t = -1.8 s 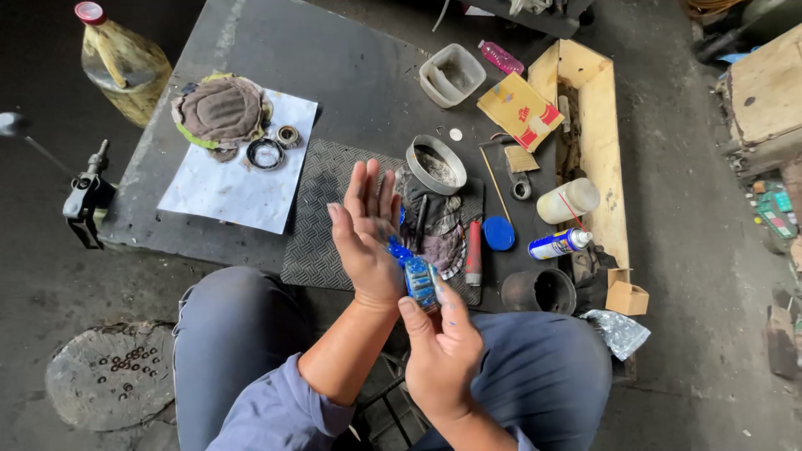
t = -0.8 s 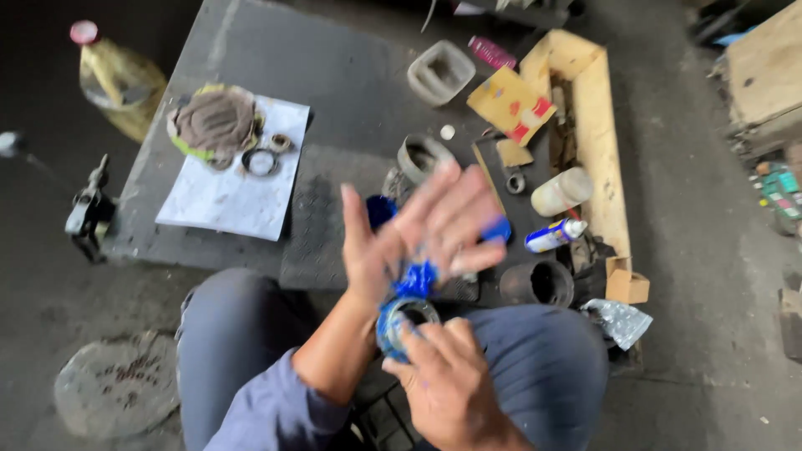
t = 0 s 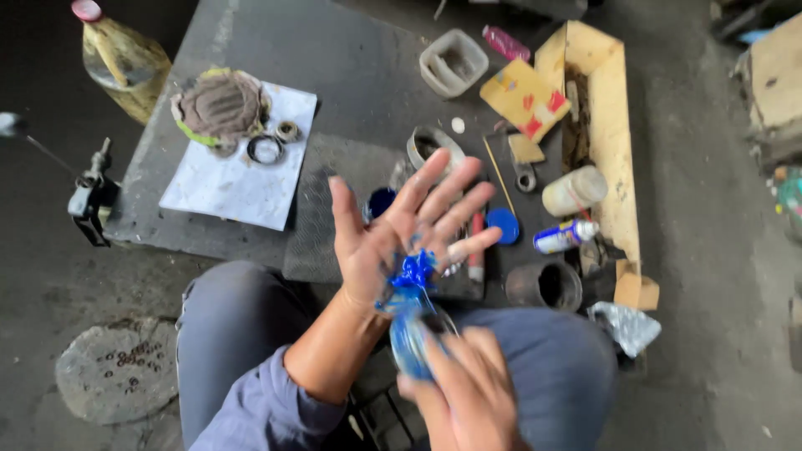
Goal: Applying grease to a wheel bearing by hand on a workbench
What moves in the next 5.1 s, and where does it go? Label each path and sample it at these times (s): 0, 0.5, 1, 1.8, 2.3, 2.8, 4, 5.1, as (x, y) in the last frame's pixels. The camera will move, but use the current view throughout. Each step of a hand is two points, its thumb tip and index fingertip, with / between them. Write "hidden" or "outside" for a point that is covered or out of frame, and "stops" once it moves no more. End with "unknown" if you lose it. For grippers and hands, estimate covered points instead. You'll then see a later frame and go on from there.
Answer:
tapered roller wheel bearing with blue grease: (422, 341) (423, 340) (428, 345) (401, 313) (385, 316) (366, 315) (398, 317) (454, 285)
left hand: (334, 185)/(445, 156) (331, 176)/(438, 147) (337, 164)/(452, 142) (341, 181)/(448, 165) (341, 177)/(448, 165) (307, 171)/(415, 151) (329, 178)/(436, 156) (313, 174)/(395, 142)
right hand: (399, 372)/(421, 338) (402, 382)/(419, 344) (404, 377)/(429, 357) (386, 344)/(388, 316) (370, 349)/(370, 322) (352, 352)/(354, 322) (381, 348)/(397, 319) (462, 311)/(478, 267)

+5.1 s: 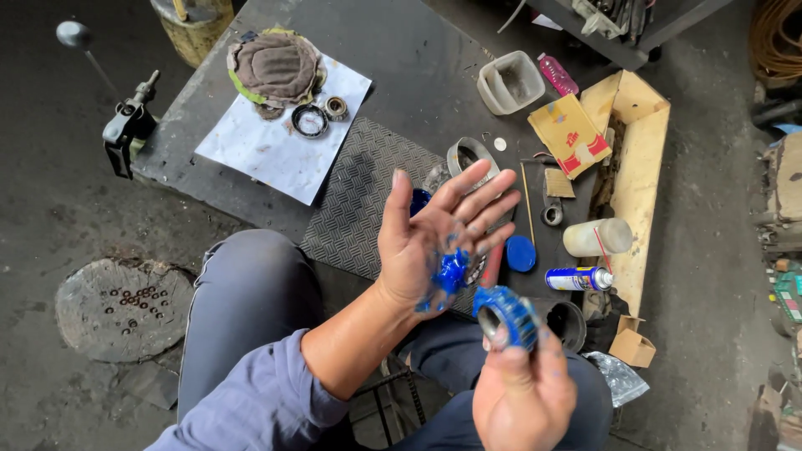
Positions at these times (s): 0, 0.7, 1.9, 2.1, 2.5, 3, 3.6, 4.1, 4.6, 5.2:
tapered roller wheel bearing with blue grease: (505, 321) (464, 298) (434, 317) (446, 321) (455, 321) (484, 368) (454, 343) (466, 357) (469, 365) (468, 353)
left hand: (401, 176)/(490, 165) (456, 231)/(468, 146) (383, 167)/(477, 160) (393, 164)/(492, 152) (384, 169)/(482, 151) (386, 170)/(502, 157) (399, 179)/(521, 179) (409, 178)/(539, 193) (405, 178)/(528, 184) (423, 188)/(540, 197)
right hand: (513, 351)/(530, 308) (494, 295)/(483, 278) (423, 347)/(428, 327) (456, 354)/(439, 340) (432, 352)/(459, 314) (458, 398)/(494, 376) (428, 369)/(450, 345) (438, 380)/(463, 357) (441, 403)/(468, 374) (442, 375)/(469, 353)

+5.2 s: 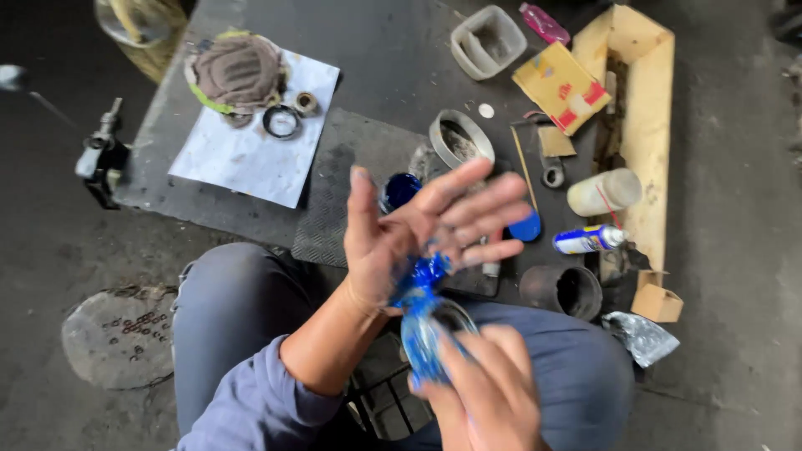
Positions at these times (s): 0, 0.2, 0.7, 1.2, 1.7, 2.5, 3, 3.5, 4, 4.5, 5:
tapered roller wheel bearing with blue grease: (437, 341) (430, 332) (433, 318) (416, 326) (419, 324) (452, 339) (429, 323) (462, 340) (442, 287) (490, 288) (458, 290)
left hand: (356, 175)/(489, 163) (355, 177)/(486, 165) (381, 176)/(508, 176) (343, 170)/(479, 161) (342, 187)/(487, 178) (364, 175)/(490, 166) (396, 178)/(535, 187) (368, 181)/(479, 195) (350, 163)/(446, 143) (346, 165)/(449, 139) (426, 217)/(445, 140)
right hand: (413, 367)/(437, 342) (410, 360)/(426, 327) (407, 346)/(419, 315) (389, 363)/(401, 331) (404, 352)/(420, 318) (427, 360)/(455, 344) (404, 351)/(412, 322) (447, 367)/(486, 334) (468, 308)/(462, 301) (501, 303)/(514, 269) (483, 282)/(476, 250)

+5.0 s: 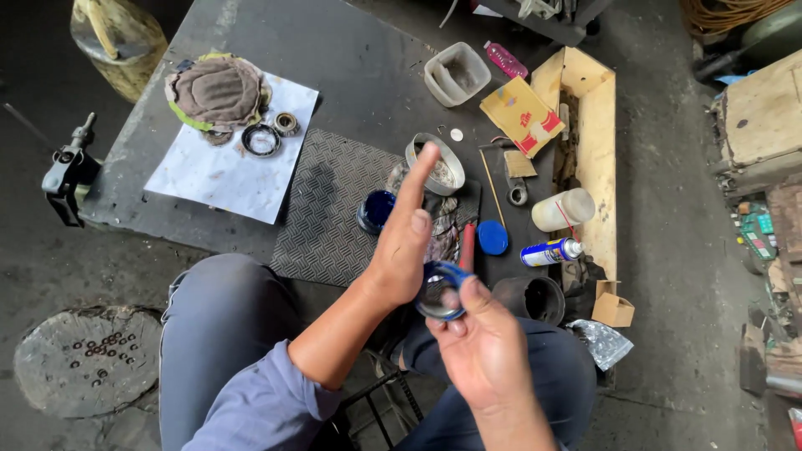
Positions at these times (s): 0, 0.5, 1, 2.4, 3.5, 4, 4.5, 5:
tapered roller wheel bearing with blue grease: (442, 291) (428, 268) (433, 296) (414, 324) (445, 372) (448, 361) (402, 314) (391, 326)
left hand: (420, 218)/(431, 153) (343, 205)/(370, 163) (300, 170)/(391, 138) (338, 180)/(460, 154) (340, 181)/(453, 149) (353, 181)/(460, 158) (355, 186)/(466, 177) (352, 184)/(471, 166)
right hand: (466, 282)/(458, 254) (430, 285)/(458, 247) (421, 315)/(439, 285) (390, 353)/(405, 318) (429, 401)/(456, 376) (426, 386)/(461, 366) (382, 344)/(388, 314) (362, 357)/(374, 325)

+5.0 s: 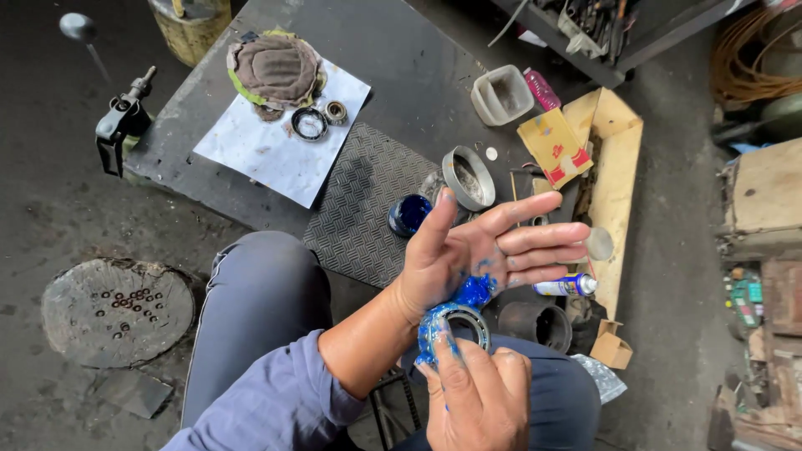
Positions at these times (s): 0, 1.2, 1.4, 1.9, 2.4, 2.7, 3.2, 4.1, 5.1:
tapered roller wheel bearing with blue grease: (454, 336) (473, 334) (468, 325) (460, 325) (470, 361) (497, 342) (466, 312) (453, 294) (536, 276)
left hand: (449, 194)/(559, 199) (434, 192)/(548, 197) (431, 186)/(542, 188) (431, 186)/(536, 189) (423, 187)/(536, 188) (414, 182)/(519, 177) (497, 229)/(507, 166) (374, 188)/(424, 160) (500, 143)/(522, 164)
right hand: (421, 361)/(437, 332) (458, 369)/(482, 343) (449, 354)/(468, 323) (435, 350)/(448, 325) (451, 399)/(470, 365) (493, 369)/(523, 338) (495, 316)/(490, 313) (443, 317)/(463, 292) (575, 277)/(561, 286)

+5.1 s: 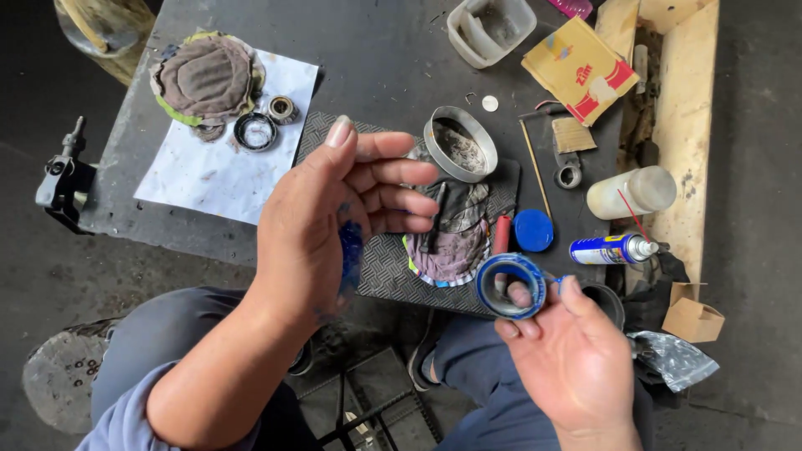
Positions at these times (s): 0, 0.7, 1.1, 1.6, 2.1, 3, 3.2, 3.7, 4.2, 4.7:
tapered roller wheel bearing with blue grease: (510, 286) (508, 307) outside outside outside outside outside outside outside outside
left hand: (340, 132)/(412, 148) (281, 126)/(406, 134) (238, 274)/(401, 258) (212, 280)/(356, 289) (218, 301)/(392, 297) (270, 267)/(447, 240) (266, 268)/(437, 241) (271, 282)/(435, 247) (241, 328)/(438, 283) (249, 284)/(414, 241)
right hand: (567, 281)/(548, 296) (560, 283)/(548, 304) outside outside outside outside outside outside outside outside

